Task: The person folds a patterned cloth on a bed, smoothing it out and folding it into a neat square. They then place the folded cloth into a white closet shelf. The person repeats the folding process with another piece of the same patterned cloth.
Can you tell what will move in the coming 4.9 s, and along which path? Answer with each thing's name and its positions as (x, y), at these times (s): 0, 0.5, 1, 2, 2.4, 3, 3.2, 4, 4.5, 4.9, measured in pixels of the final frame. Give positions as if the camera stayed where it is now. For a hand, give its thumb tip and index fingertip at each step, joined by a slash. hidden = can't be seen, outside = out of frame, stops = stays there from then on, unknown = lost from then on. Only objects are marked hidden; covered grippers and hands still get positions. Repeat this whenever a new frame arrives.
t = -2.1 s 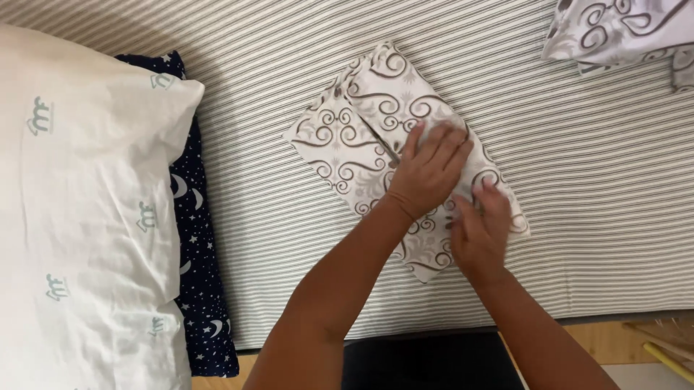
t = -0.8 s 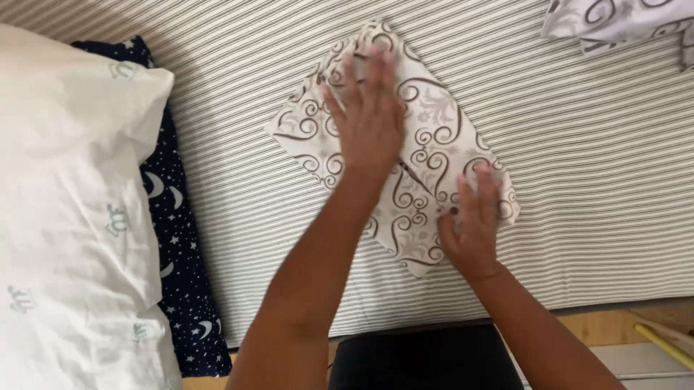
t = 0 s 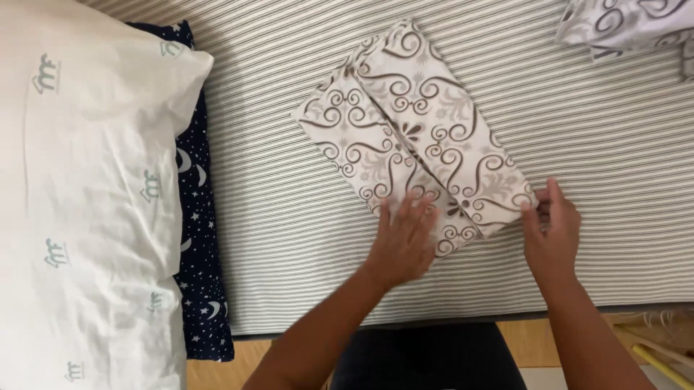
white cloth with brown swirl pattern: (414, 143) (421, 170) (417, 207) (401, 154) (403, 153) (396, 143) (402, 150) (392, 159) (410, 240) (545, 347)
left hand: (434, 245)/(435, 209) (399, 278)/(414, 260) (367, 294)/(382, 278) (344, 135)/(348, 140) (340, 135)/(331, 137) (387, 145)/(385, 117) (374, 136)/(356, 106) (338, 165)/(311, 142) (350, 250)/(352, 228) (473, 374)/(471, 326)
right hand: (530, 206)/(549, 180) (493, 257)/(504, 244) (485, 284)/(444, 274) (445, 131)/(453, 127) (462, 121)/(482, 118) (401, 127)/(418, 94) (441, 118)/(463, 88) (443, 163)/(485, 134) (473, 255)/(476, 218) (643, 379)/(632, 309)

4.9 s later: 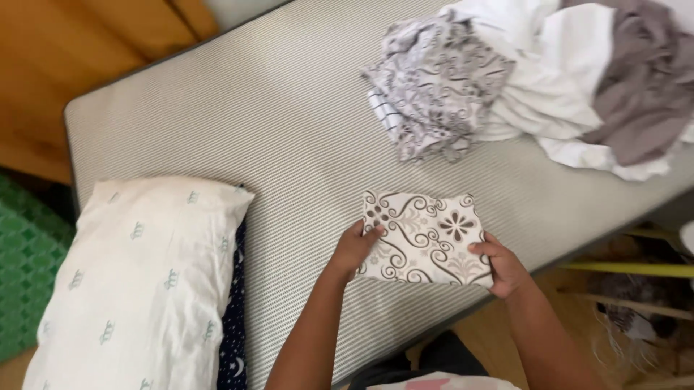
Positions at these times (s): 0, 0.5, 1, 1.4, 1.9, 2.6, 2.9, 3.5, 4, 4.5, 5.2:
white cloth with brown swirl pattern: (423, 238) (630, 238) outside outside outside hidden hidden hidden hidden hidden hidden
left hand: (383, 227)/(385, 225) (549, 215)/(548, 213) outside outside outside outside unknown
right hand: (473, 249)/(467, 233) (673, 261)/(654, 235) outside outside outside unknown

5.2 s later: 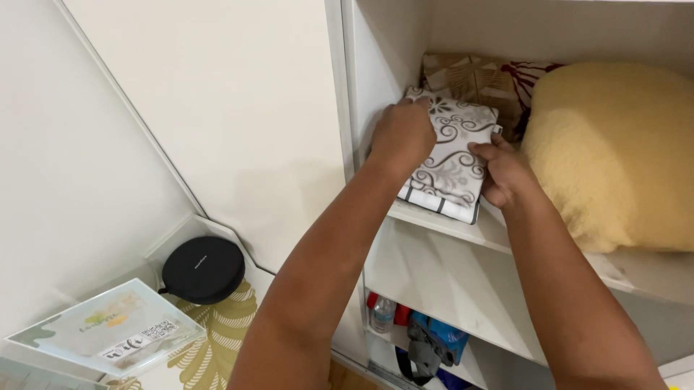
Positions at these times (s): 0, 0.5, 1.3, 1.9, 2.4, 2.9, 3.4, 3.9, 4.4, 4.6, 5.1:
white cloth with brown swirl pattern: (450, 149) (450, 149) (572, 138) (572, 138) (572, 138) hidden hidden hidden hidden hidden hidden
left hand: (416, 122)/(425, 105) (434, 146)/(423, 135) (615, 267)/(643, 217) outside unknown
right hand: (472, 145)/(485, 136) (478, 157)/(490, 134) (626, 281)/outside outside unknown

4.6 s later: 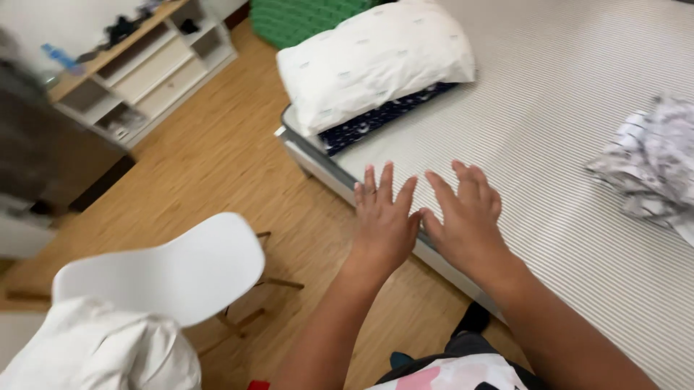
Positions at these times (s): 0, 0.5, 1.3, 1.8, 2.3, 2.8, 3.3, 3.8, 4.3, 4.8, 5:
white cloth with brown swirl pattern: (656, 163) (656, 163) (656, 163) (656, 163) outside outside outside (672, 204) (620, 214) (609, 190) (559, 182)
white cloth with brown swirl pattern: hidden hidden hidden hidden hidden hidden hidden hidden (648, 189) (606, 184) (592, 183)
left hand: (420, 213)/(415, 178) (513, 216)/(534, 179) (666, 219)/outside (675, 220)/(693, 187) (673, 202)/(680, 174) (640, 145)/(657, 127) (610, 132)/(616, 131) (645, 216)/(637, 143) (584, 199)/(589, 184) (581, 222)/(597, 146) (522, 173)/(519, 141)
right hand: (426, 214)/(431, 174) (525, 212)/(542, 175) outside outside outside (691, 163)/outside outside (658, 176)/(654, 162) (580, 227)/(581, 198) (584, 184)/(578, 170) (585, 179)/(578, 162)

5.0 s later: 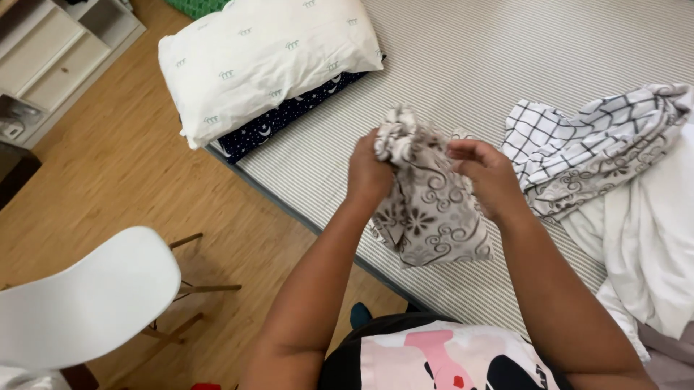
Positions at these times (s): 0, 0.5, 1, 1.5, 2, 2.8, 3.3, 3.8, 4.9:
white cloth with brown swirl pattern: (418, 179) (356, 162) (375, 157) (460, 161) (435, 191) (415, 187) (408, 180) (370, 162) (427, 156)
white cloth with brown swirl pattern: (470, 163) (449, 159) (443, 145) (641, 134) outside stops
left hand: (400, 164)/(393, 130) (367, 186)/(353, 162) (382, 175)/(369, 155) (472, 134)/(449, 123) (448, 166)/(454, 128) (344, 139)/(344, 109) (338, 113)/(349, 119) (266, 97)/(279, 95) (309, 156)/(307, 151)
right hand: (457, 164)/(451, 147) (419, 203)/(425, 200) (459, 147)/(450, 144) (622, 124)/(633, 106) (454, 158)/(458, 139) (455, 122)/(455, 116) (432, 148)/(431, 134) (432, 140)/(435, 114) (551, 59)/(534, 61)

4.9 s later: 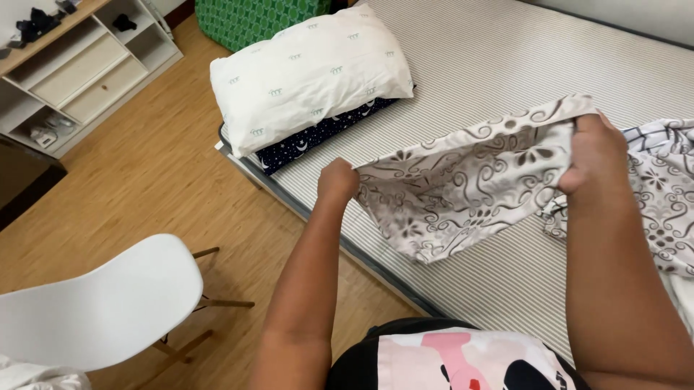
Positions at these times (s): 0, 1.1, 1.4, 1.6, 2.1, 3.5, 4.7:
white cloth with brown swirl pattern: (461, 182) (474, 202) (459, 227) (511, 114) (484, 143) (528, 190) (496, 205)
left hand: (351, 172)/(349, 169) (371, 143)/(376, 143) (396, 160)/(393, 153) (371, 11)/outside (364, 181)/(366, 173) (392, 137)/(390, 120) (364, 135)/(382, 129)
right hand: (584, 102)/(567, 103) (643, 162)/(634, 142) (569, 176)/(553, 167) outside (645, 226)/(635, 205) outside outside

